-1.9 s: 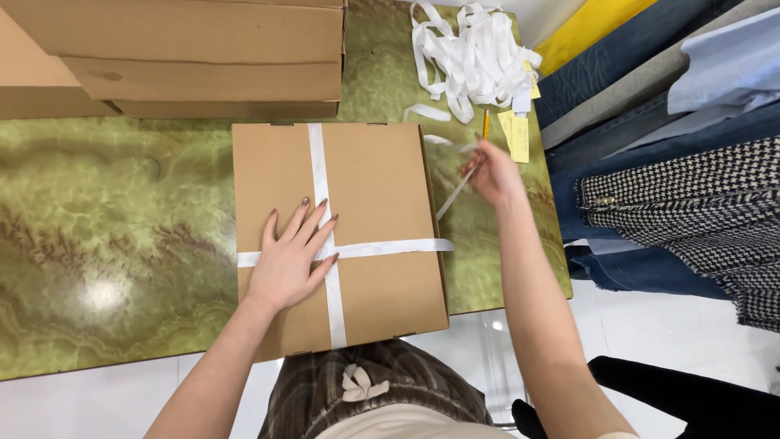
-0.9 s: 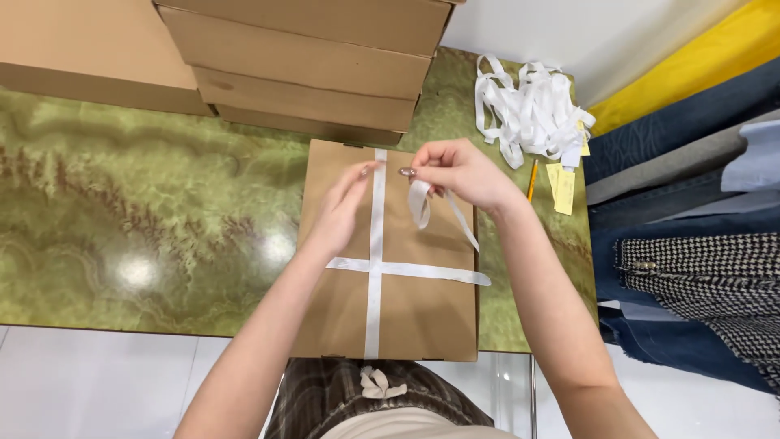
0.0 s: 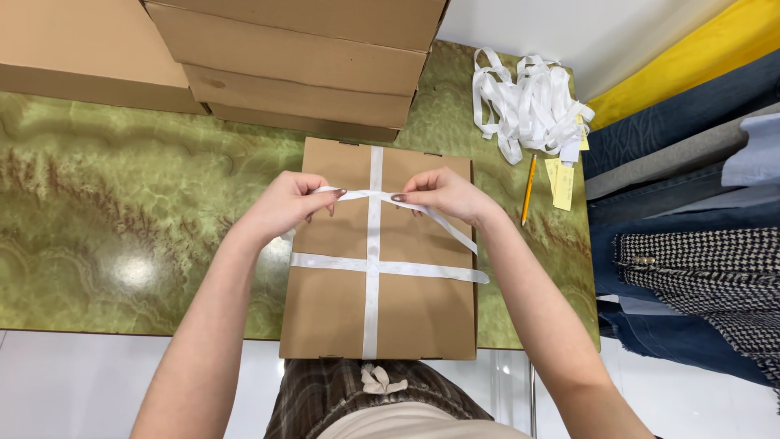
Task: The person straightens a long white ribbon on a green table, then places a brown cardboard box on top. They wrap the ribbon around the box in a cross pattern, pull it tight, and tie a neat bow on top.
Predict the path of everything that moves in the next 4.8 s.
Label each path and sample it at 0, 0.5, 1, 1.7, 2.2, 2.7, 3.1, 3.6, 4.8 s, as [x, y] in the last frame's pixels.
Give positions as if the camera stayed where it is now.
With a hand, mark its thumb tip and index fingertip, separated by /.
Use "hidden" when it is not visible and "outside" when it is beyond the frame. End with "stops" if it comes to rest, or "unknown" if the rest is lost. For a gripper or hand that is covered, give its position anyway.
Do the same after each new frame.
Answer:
left hand: [335, 203]/[331, 216] [359, 218]/[358, 183] [382, 207]/[376, 214] [327, 206]/[323, 216] [329, 205]/[322, 217] [326, 217]/[322, 225] [325, 216]/[323, 224] [342, 215]/[340, 223] [376, 216]/[373, 229]
right hand: [402, 201]/[399, 203] [404, 198]/[406, 208] [413, 201]/[416, 208] [454, 205]/[454, 206] [485, 235]/[484, 235] [486, 199]/[485, 200] [504, 199]/[503, 200] [523, 217]/[526, 211] [391, 220]/[383, 221]

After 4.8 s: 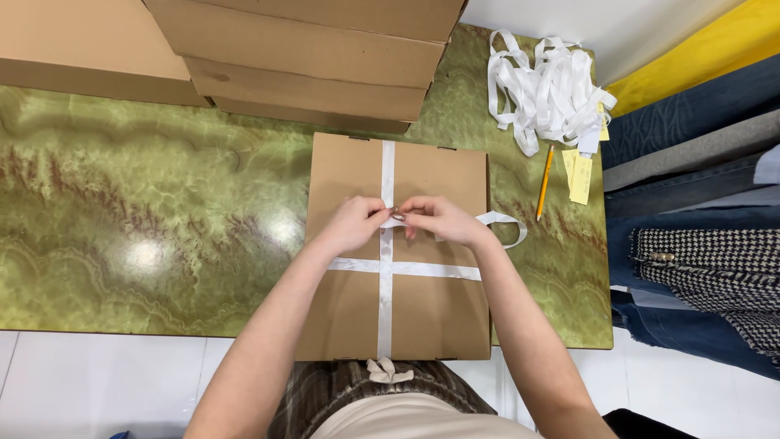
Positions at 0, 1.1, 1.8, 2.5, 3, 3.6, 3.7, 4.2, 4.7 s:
left hand: [387, 215]/[384, 228] [388, 228]/[379, 237] [392, 230]/[380, 229] [393, 232]/[380, 225] [397, 233]/[379, 225] [387, 227]/[377, 227] [390, 228]/[376, 228] [388, 228]/[380, 226] [401, 231]/[385, 224]
right hand: [404, 220]/[395, 221] [427, 221]/[425, 225] [422, 220]/[421, 224] [419, 217]/[417, 220] [421, 203]/[419, 202] [424, 220]/[418, 222] [425, 219]/[420, 223] stops

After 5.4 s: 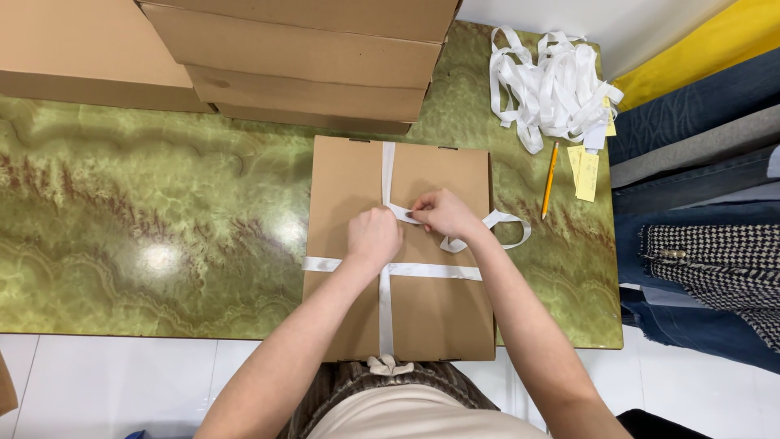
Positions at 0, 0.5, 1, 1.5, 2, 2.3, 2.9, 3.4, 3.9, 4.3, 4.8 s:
long white ribbon: [386, 267] [388, 268] [387, 250] [384, 243] stops
left hand: [391, 228]/[385, 229] [393, 226]/[386, 228] [371, 200]/[368, 209] [335, 192]/[337, 195] [228, 200]/[232, 203] [173, 197]/[178, 201] [290, 222]/[301, 242] [303, 207]/[306, 222] [299, 197]/[308, 197] [293, 200]/[292, 195] [279, 209]/[281, 214]
right hand: [413, 218]/[411, 221] [397, 203]/[391, 215] [389, 203]/[386, 208] [401, 203]/[399, 199] [425, 210]/[420, 202] [398, 230]/[401, 213] [382, 243]/[385, 215] stops

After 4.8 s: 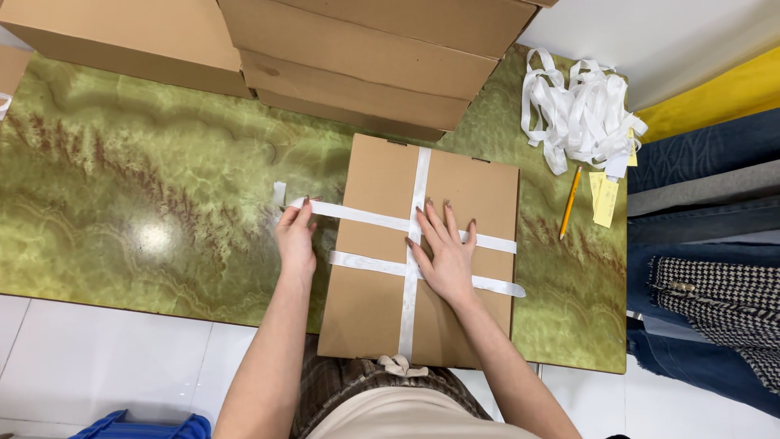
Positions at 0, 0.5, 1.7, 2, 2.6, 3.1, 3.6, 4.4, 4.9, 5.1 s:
long white ribbon: [413, 246] [418, 249] [420, 251] [423, 252] [426, 248] [417, 240] [421, 237] stops
left hand: [310, 199]/[311, 205] [313, 184]/[316, 184] [325, 181]/[332, 180] [324, 182]/[329, 181] [368, 194]/[375, 185] [390, 224]/[397, 223] [400, 213]/[400, 215] [410, 193]/[416, 193] [398, 214]/[404, 214] [402, 217]/[404, 215]
right hand: [410, 242]/[415, 213] [501, 234]/[500, 220] [528, 278]/[530, 287] [541, 276]/[542, 285] [535, 190]/[536, 204] [402, 127]/[398, 129] [426, 228]/[414, 191] [430, 207]/[424, 208] [431, 220]/[429, 230] [433, 219]/[431, 232]

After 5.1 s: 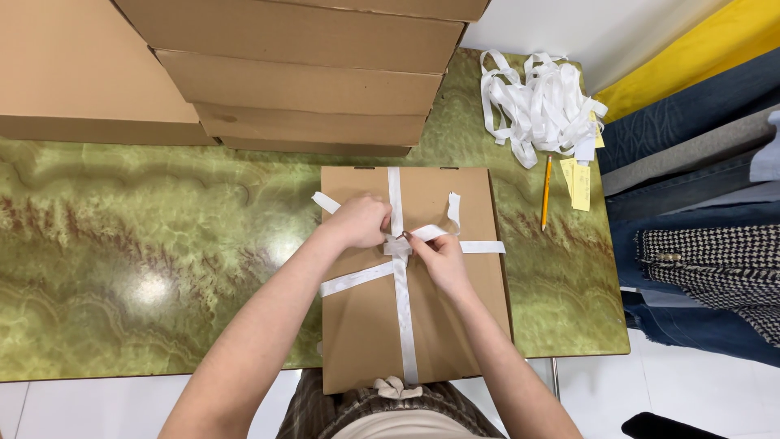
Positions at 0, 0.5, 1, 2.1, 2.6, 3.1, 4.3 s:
left hand: [378, 237]/[379, 234] [383, 239]/[370, 245] [388, 231]/[381, 247] [387, 235]/[376, 245] [390, 238]/[375, 254] [387, 231]/[382, 251] [383, 253]/[380, 270]
right hand: [404, 235]/[405, 248] [402, 230]/[403, 242] [383, 236]/[385, 249] [376, 231]/[376, 242] [380, 207]/[382, 217] [400, 272]/[388, 265] [385, 259]/[382, 262]

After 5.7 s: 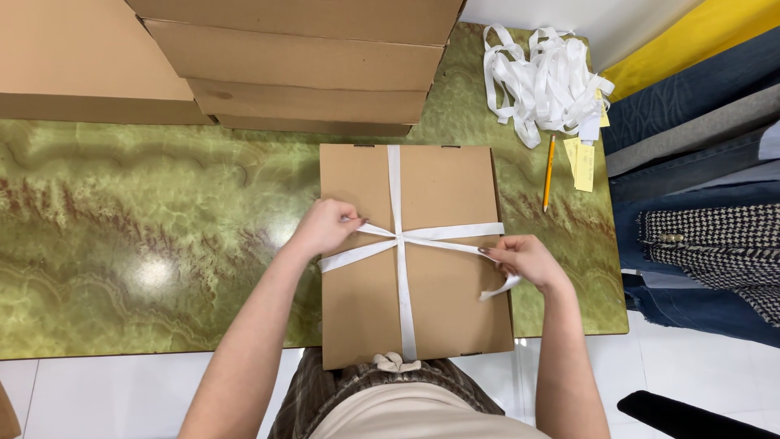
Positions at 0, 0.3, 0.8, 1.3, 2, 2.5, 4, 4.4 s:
left hand: [362, 225]/[359, 231] [355, 219]/[351, 227] [368, 207]/[359, 219] [371, 215]/[371, 194] [378, 218]/[395, 211] [403, 233]/[392, 223] [412, 213]/[406, 240] [400, 208]/[405, 230]
right hand: [487, 255]/[495, 265] [490, 263]/[497, 271] [439, 223]/[439, 209] [380, 219]/[378, 220] [390, 215]/[389, 217] [394, 210]/[390, 208] [423, 209]/[423, 204] [407, 207]/[408, 209]

